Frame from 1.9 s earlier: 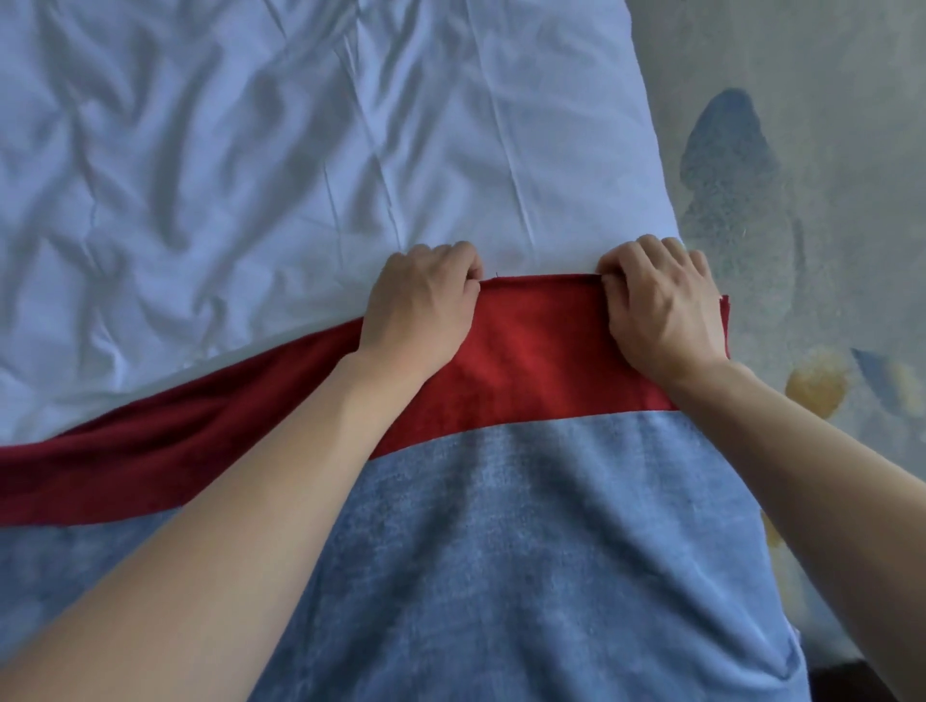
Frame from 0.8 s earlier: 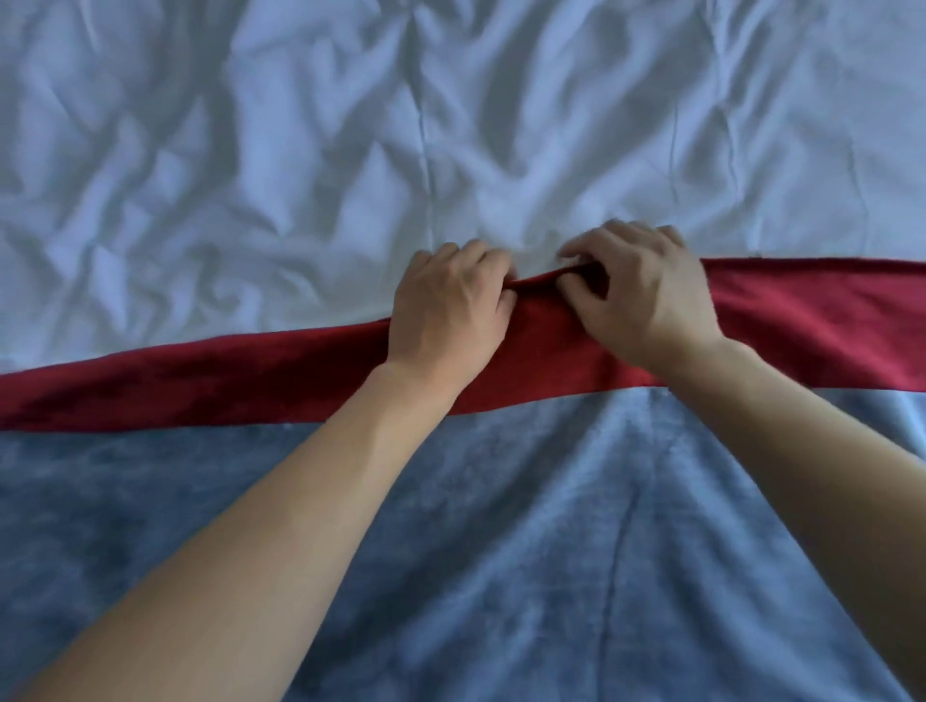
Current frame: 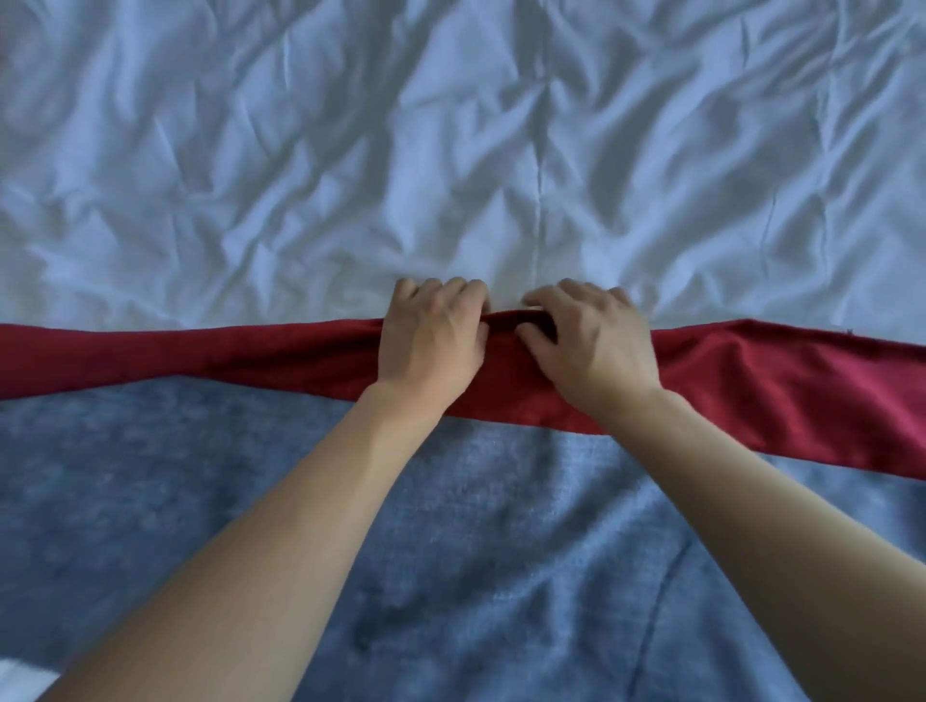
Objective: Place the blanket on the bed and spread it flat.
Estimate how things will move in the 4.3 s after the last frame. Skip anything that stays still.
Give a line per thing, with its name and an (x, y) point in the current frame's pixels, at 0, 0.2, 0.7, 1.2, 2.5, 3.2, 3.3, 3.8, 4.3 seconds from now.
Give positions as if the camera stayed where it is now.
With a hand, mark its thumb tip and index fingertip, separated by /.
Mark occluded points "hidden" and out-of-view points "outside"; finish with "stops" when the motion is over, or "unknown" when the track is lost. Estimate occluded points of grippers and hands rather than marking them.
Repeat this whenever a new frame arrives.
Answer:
blue blanket with red border: (506, 507) (487, 500) (428, 478) (342, 458) (264, 475) (263, 441) (259, 444) (181, 432) (137, 447)
left hand: (480, 314)/(476, 311) (441, 305)/(439, 306) (420, 274)/(418, 278) (302, 279)/(315, 280) (195, 313)/(208, 316) (192, 218)/(206, 233) (202, 229)/(215, 239) (126, 252)/(139, 260) (58, 289)/(59, 294)
right hand: (529, 319)/(532, 306) (488, 308)/(489, 313) (483, 278)/(484, 284) (369, 289)/(377, 287) (266, 282)/(281, 295) (269, 249)/(286, 260) (259, 253)/(274, 261) (170, 251)/(181, 251) (144, 278)/(156, 284)

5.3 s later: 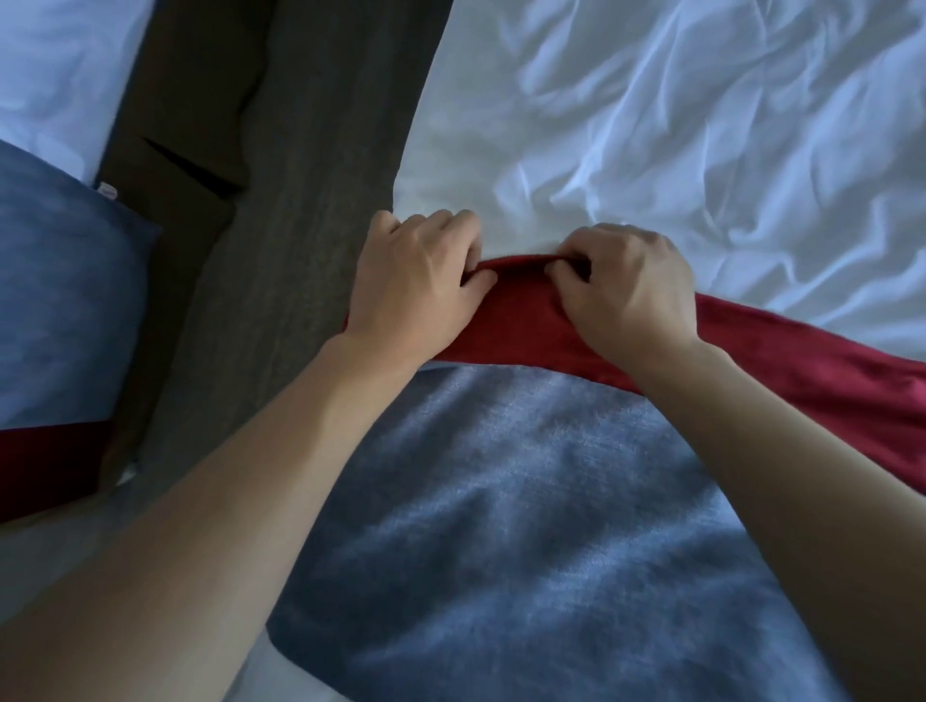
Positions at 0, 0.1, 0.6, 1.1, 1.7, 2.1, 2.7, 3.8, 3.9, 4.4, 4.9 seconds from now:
blue blanket with red border: (608, 499) (594, 492) (561, 473) (575, 469) (587, 438) (587, 563) (704, 648) outside outside (909, 678) outside
left hand: (486, 257)/(458, 263) (450, 227)/(444, 249) (376, 203)/(399, 204) (425, 228)/(433, 213) (459, 192)/(465, 193) (395, 403)/(400, 390) (382, 676)/(391, 611) outside outside/(508, 675) outside/(763, 657) outside
right hand: (558, 252)/(560, 258) (540, 243)/(545, 258) (516, 220)/(523, 243) (497, 229)/(509, 239) (524, 196)/(532, 211) (506, 384)/(499, 362) (522, 682)/(516, 687) outside outside/(602, 701) outside/(887, 692) outside

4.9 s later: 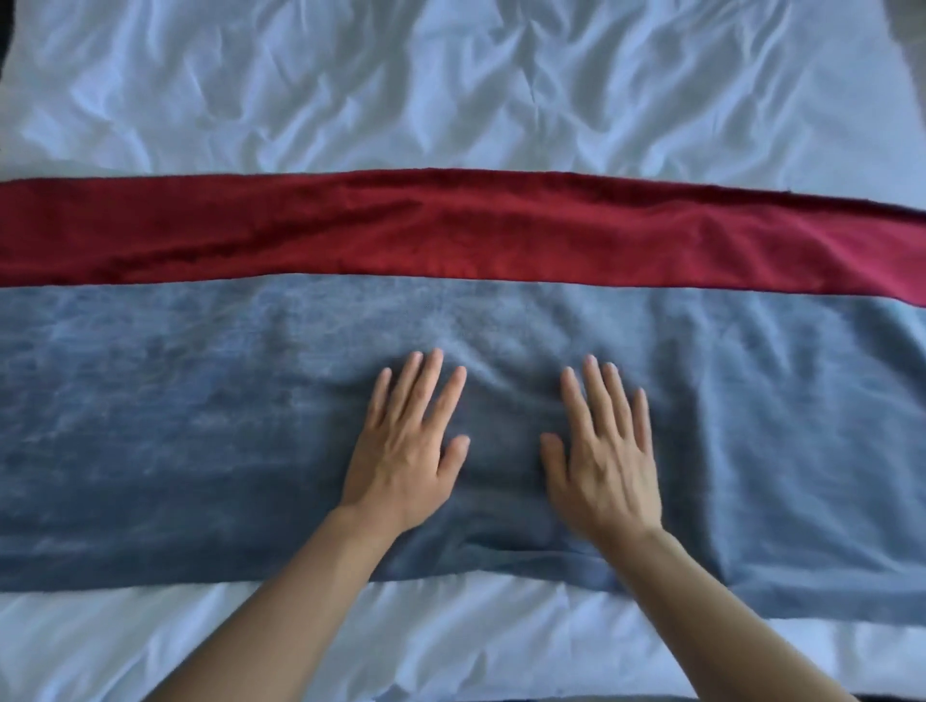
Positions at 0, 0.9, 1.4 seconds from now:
blue blanket with red border: (492, 376) (483, 339) (540, 355)
left hand: (456, 435)/(452, 370) (479, 257)/(474, 198) (514, 253)/(498, 201)
right hand: (554, 436)/(574, 372) (515, 253)/(536, 193) (649, 248)/(692, 205)

